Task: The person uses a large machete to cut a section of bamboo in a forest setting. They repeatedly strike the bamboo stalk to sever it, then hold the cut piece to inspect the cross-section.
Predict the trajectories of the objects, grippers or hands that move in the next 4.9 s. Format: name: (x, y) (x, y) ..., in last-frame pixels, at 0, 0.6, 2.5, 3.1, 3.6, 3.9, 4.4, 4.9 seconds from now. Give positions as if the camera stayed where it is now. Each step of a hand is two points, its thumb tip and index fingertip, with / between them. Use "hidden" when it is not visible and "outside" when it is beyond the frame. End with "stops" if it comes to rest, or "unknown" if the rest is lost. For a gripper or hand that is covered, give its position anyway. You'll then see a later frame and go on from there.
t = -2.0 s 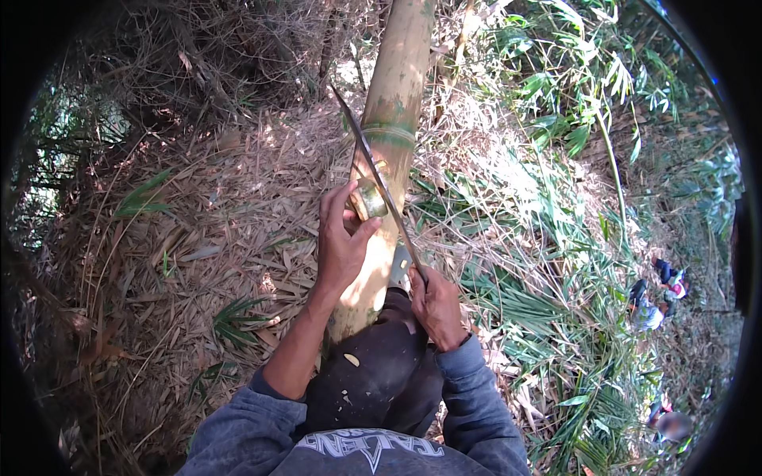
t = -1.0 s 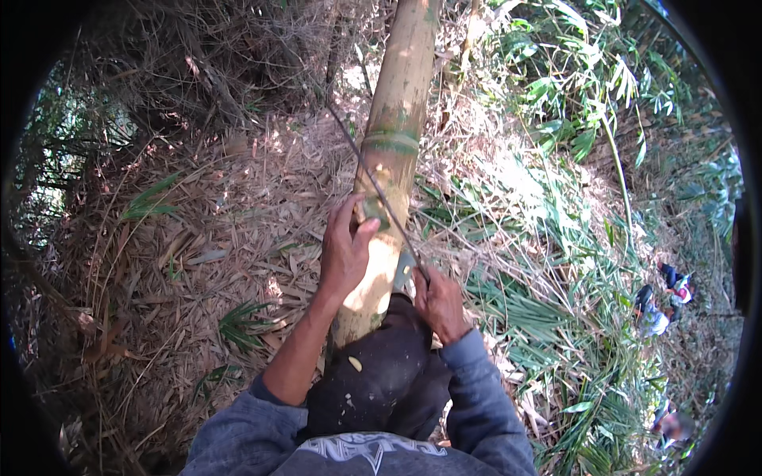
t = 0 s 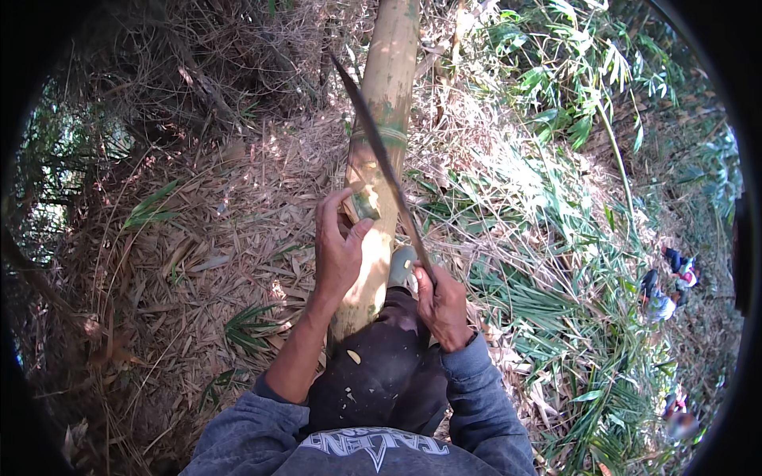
long machete: (388, 174) (377, 168) (375, 185) (377, 168) (368, 185) (377, 168) (365, 182) (371, 186)
right hand: (416, 273)/(419, 265) (413, 257)/(414, 248) (408, 270)/(411, 265) (409, 264)/(412, 255) (408, 266)/(412, 258) (407, 263)/(410, 257) (407, 261)/(411, 259) (406, 268)/(411, 269)

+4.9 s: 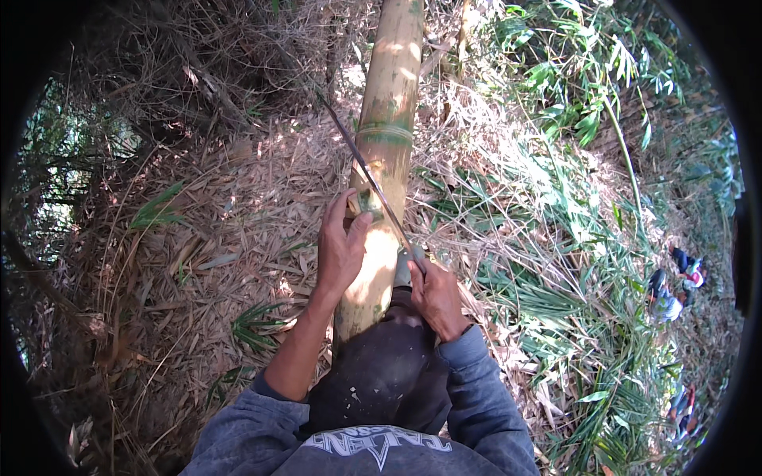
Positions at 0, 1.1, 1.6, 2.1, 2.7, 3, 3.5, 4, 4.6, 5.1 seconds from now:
long machete: (375, 186) (383, 184) (368, 193) (409, 213) (552, 347) (549, 382) (529, 406) (496, 429) (476, 364) (442, 297)
short bamboo piece: (366, 202) (364, 202) (360, 210) (368, 213) (451, 390) (437, 400) (454, 426) (450, 435) (380, 353) (367, 251)
left hand: (367, 215)/(350, 192) (366, 208)/(350, 190) (350, 208)/(348, 202) (351, 215)/(365, 208) (430, 399)/(447, 359) (427, 409)/(441, 395) (438, 440)/(451, 396) (434, 446)/(458, 415) (346, 351)/(387, 335) (346, 236)/(374, 248)
right hand: (411, 269)/(417, 269) (413, 264)/(416, 261) (413, 271)/(419, 274) (431, 302)/(430, 300) (443, 426)/(456, 412) (443, 439)/(453, 424) (440, 443)/(448, 430) (456, 443)/(449, 436) (436, 430)/(433, 421) (433, 383)/(434, 370)

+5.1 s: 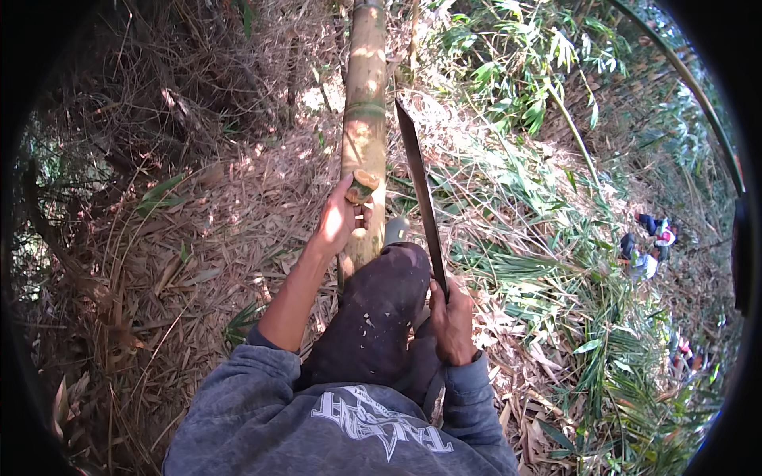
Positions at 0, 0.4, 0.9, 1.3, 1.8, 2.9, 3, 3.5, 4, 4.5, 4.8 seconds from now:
long machete: (425, 208) (384, 159) (365, 159) (364, 163) (361, 142) (364, 146) (363, 164) (371, 163) (375, 145) (369, 175) (369, 164)
short bamboo piece: (362, 187) (351, 162) (351, 163) (352, 163) (350, 163) (354, 169) stops
left hand: (345, 175)/(366, 186) (352, 157)/(341, 159) (350, 160)/(341, 162) (352, 162)/(341, 160) (351, 163)/(338, 161) (346, 164)/(343, 168) stops
right hand: (433, 286)/(432, 277) (416, 228)/(417, 220) (403, 215)/(405, 214) (404, 217)/(409, 215) (405, 214)/(407, 211) (404, 217)/(407, 213) (406, 223)/(409, 220) (406, 223)/(409, 219) (409, 222)/(411, 218) (406, 230)/(410, 228) (407, 225)/(407, 223)

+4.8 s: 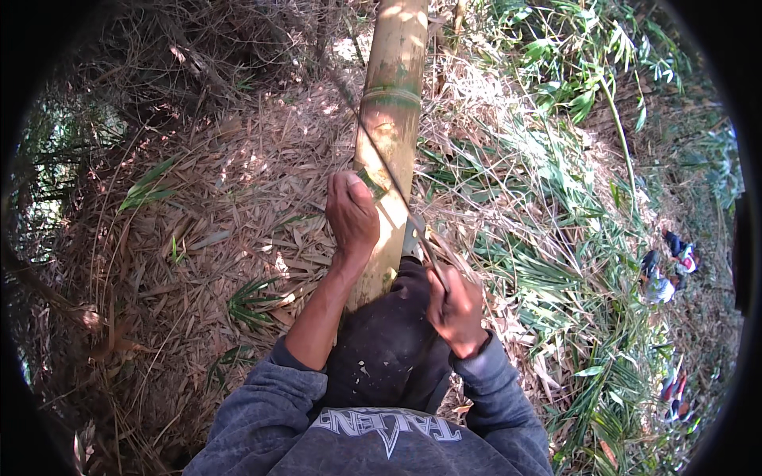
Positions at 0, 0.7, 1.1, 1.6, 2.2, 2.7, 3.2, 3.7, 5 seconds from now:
long machete: (393, 178) (391, 187) (386, 177) (380, 148) (389, 182) (391, 176) (391, 166) (391, 162) (397, 169)
short bamboo piece: (369, 183) (370, 177) (370, 178) (368, 175) (371, 177) (370, 174) (373, 176) (370, 175) (375, 169)
left hand: (358, 177)/(357, 180) (354, 170)/(357, 173) (351, 164)/(353, 176) (347, 165)/(351, 177) (352, 157)/(354, 164) (361, 163)/(358, 164) (360, 164)/(356, 171) (356, 163)/(353, 171) (361, 159)/(360, 167)

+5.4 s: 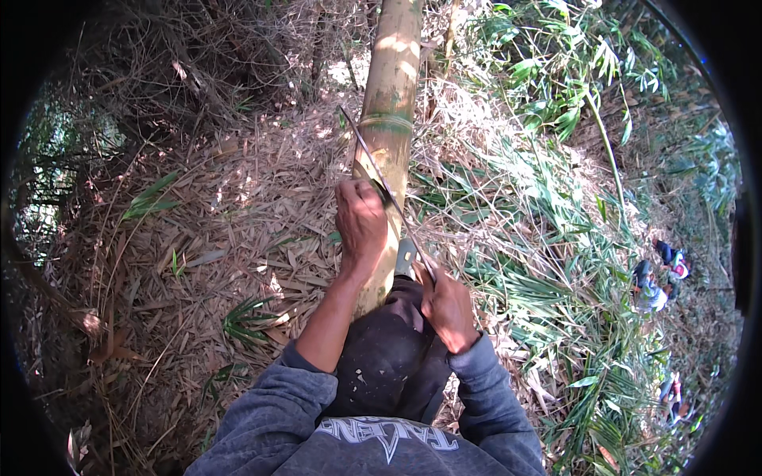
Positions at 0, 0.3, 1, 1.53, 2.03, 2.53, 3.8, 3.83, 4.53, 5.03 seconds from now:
long machete: (391, 196) (404, 175) (403, 163) (406, 161) (389, 200) (381, 193) (391, 170) (399, 160) (389, 187) (380, 182)

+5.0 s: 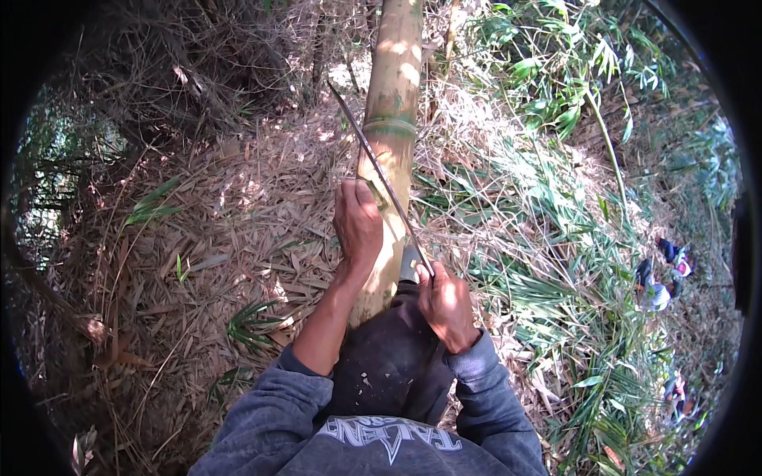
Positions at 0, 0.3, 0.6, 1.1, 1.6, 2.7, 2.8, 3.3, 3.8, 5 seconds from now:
long machete: (386, 184) (387, 180) (386, 190) (399, 171) (391, 201) (464, 283) (434, 321) (499, 324) (530, 349) (419, 406)
short bamboo piece: (371, 194) (370, 192) (374, 191) (375, 190) (378, 193) (452, 317) (487, 357) (433, 464) (433, 389) (438, 409)
left hand: (362, 184)/(362, 188) (365, 186)/(363, 189) (364, 187)/(364, 192) (363, 182)/(363, 186) (363, 183)/(363, 187) (428, 283)/(458, 265) (463, 357)/(485, 327) (419, 466)/(446, 440) (411, 369)/(452, 380) (393, 408)/(435, 392)
right hand: (423, 274)/(427, 271) (423, 275)/(429, 275) (424, 279)/(430, 282) (428, 280)/(434, 285) (429, 280)/(436, 280) (488, 383)/(503, 370) (468, 405)/(497, 388) (497, 388)/(502, 380) (507, 404)/(474, 402) (439, 467)/(456, 444)

